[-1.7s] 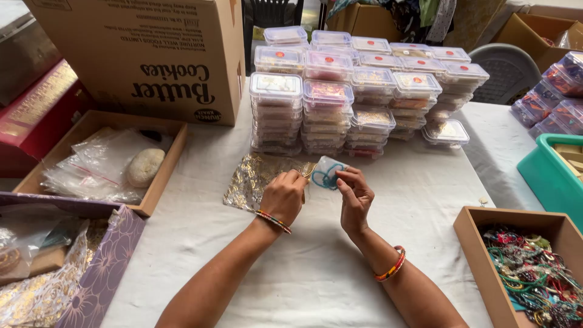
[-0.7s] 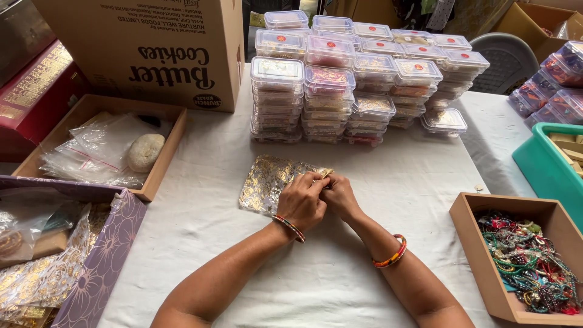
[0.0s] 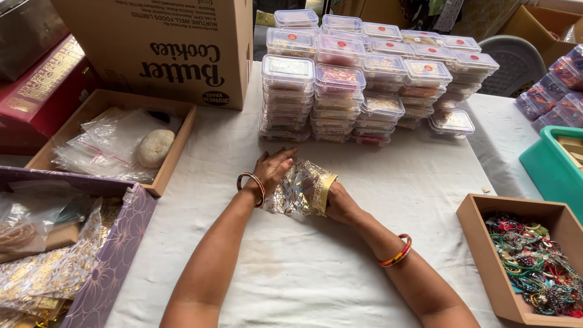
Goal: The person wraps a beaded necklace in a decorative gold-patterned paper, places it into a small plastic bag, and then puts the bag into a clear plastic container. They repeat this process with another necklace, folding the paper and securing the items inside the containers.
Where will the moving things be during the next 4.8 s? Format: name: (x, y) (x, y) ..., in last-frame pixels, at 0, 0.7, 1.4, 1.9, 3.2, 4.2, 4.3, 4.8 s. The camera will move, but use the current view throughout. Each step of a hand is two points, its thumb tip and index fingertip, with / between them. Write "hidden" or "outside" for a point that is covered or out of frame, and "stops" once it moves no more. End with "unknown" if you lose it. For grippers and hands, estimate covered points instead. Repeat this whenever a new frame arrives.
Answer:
gold-patterned pouch: (297, 189) (294, 188) (294, 183) (293, 184) (297, 179) (334, 185) (330, 186) (349, 190)
left hand: (289, 161)/(295, 147) (294, 171)/(298, 165) (294, 174)/(299, 152) (301, 185)/(298, 158) (297, 185)/(301, 162) (316, 185)/(314, 179) (316, 183)/(315, 180) (319, 212)/(325, 193)
right hand: (310, 205)/(306, 193) (306, 197)/(300, 189) (291, 195)/(288, 186) (317, 198)/(317, 167) (311, 204)/(304, 197) (352, 170)/(354, 156) (344, 182)/(352, 143) (369, 180)/(370, 158)

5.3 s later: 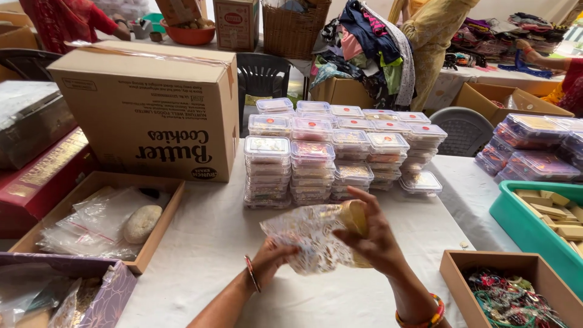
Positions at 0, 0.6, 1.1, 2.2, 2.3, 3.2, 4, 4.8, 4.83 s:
gold-patterned pouch: (314, 236) (294, 225) (295, 235) (305, 236) (305, 237) (300, 228) (297, 241) (322, 235) (323, 235)
left hand: (297, 253)/(301, 244) (280, 241)/(281, 227) (280, 244)/(281, 231) (281, 239)/(286, 226) (283, 237)/(286, 224) (273, 222)/(272, 219) (284, 230)/(285, 233) (302, 244)/(299, 233) (304, 245)/(300, 236)
right hand: (334, 233)/(348, 190) (327, 239)/(332, 193) (327, 228)/(323, 220) (335, 233)/(334, 222) (334, 231)/(334, 223) (338, 226)/(330, 219) (312, 244)/(306, 236) (339, 230)/(340, 224) (341, 229)/(340, 219)

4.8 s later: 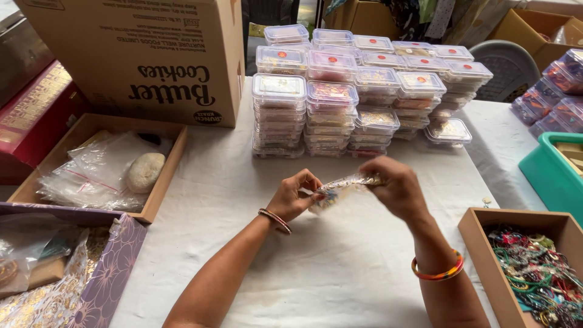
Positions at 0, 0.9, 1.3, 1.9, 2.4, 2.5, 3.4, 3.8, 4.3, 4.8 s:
gold-patterned pouch: (341, 187) (359, 177) (323, 174) (303, 180) (323, 168) (318, 182) (305, 198) (307, 199) (306, 190) (315, 192)
left hand: (320, 195)/(316, 185) (334, 207)/(337, 198) (312, 175)/(311, 165) (303, 166)/(301, 156) (299, 160)/(299, 175) (312, 182)/(300, 186) (297, 181)/(300, 178) (309, 195)/(308, 176) (298, 183)/(303, 179) (322, 187)/(314, 180)
right hand: (362, 181)/(363, 170) (377, 154)/(389, 131) (333, 190)/(335, 174) (315, 231)/(327, 203) (330, 174)/(329, 164) (326, 184)/(322, 177) (319, 200)/(316, 193) (322, 194)/(320, 187) (308, 207)/(311, 184) (324, 196)/(325, 179)

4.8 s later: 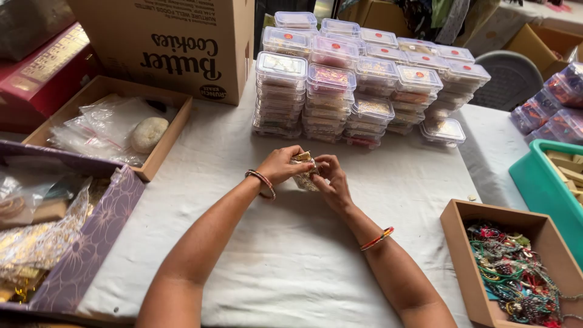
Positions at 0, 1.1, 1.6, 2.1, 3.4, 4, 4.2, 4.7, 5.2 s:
gold-patterned pouch: (305, 171) (304, 176) (302, 177) (304, 176) (329, 164) (309, 167) (309, 171) (338, 156) (303, 174)
clear plastic container with red sticker: hidden hidden hidden outside (308, 183) (301, 179) (300, 180) (308, 178) (309, 174)
right hand: (313, 176)/(316, 160) (306, 173)/(312, 159) (305, 174)/(311, 161) (307, 174)/(311, 161) (333, 168)/(340, 168) (323, 183)/(315, 176) (309, 194)/(312, 180) (333, 172)/(336, 170) (315, 181)/(312, 173)

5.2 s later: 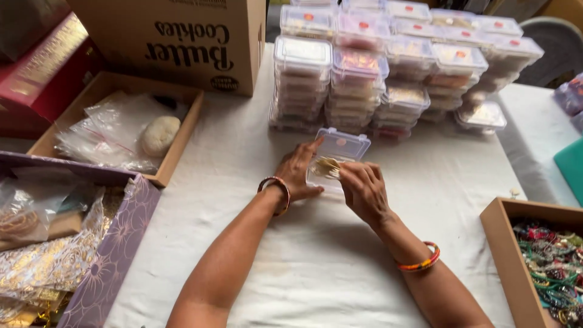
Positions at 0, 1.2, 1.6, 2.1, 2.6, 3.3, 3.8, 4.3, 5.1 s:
clear plastic container with red sticker: (333, 168) (334, 172) (332, 172) (330, 175) (341, 175) (405, 86) (404, 86) (404, 86) (411, 84)
left hand: (322, 191)/(322, 137) (324, 193)/(314, 158) (322, 202)/(320, 168) (324, 196)/(318, 172) (327, 192)/(323, 148) (327, 188)/(321, 167) stops
right hand: (342, 176)/(340, 169) (339, 168)/(358, 148) (342, 172)/(343, 168) (330, 197)/(331, 158) (346, 193)/(347, 163) (404, 103)/(406, 80) (392, 108)/(403, 72) (387, 109)/(396, 79) (405, 116)/(420, 69)

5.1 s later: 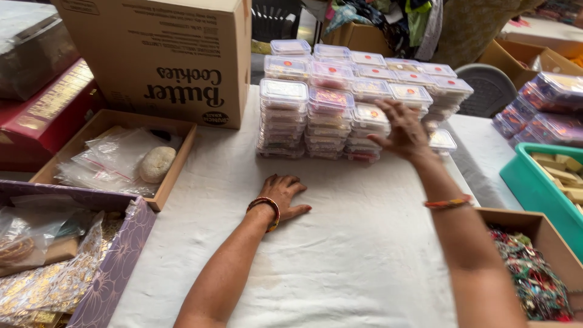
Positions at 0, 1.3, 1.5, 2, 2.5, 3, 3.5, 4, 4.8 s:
dark grey beaded necklace: hidden (575, 194) (463, 177) (299, 218) (302, 209) (314, 167) (299, 177) (299, 182) (310, 179)
left hand: (309, 209)/(304, 188) (307, 207)/(301, 185) (305, 199)/(298, 181) (306, 194)/(297, 178) (297, 175)/(297, 176) (281, 163)/(281, 158) (268, 170)/(260, 154) (292, 183)/(287, 177) (310, 176)/(311, 166)
right hand: (370, 140)/(377, 101) outside (521, 101)/(511, 97) (336, 181)/(335, 172) (311, 186)/(310, 183) (349, 172)/(349, 163) (336, 165)/(340, 150) (311, 184)/(307, 178) (316, 172)/(317, 168)

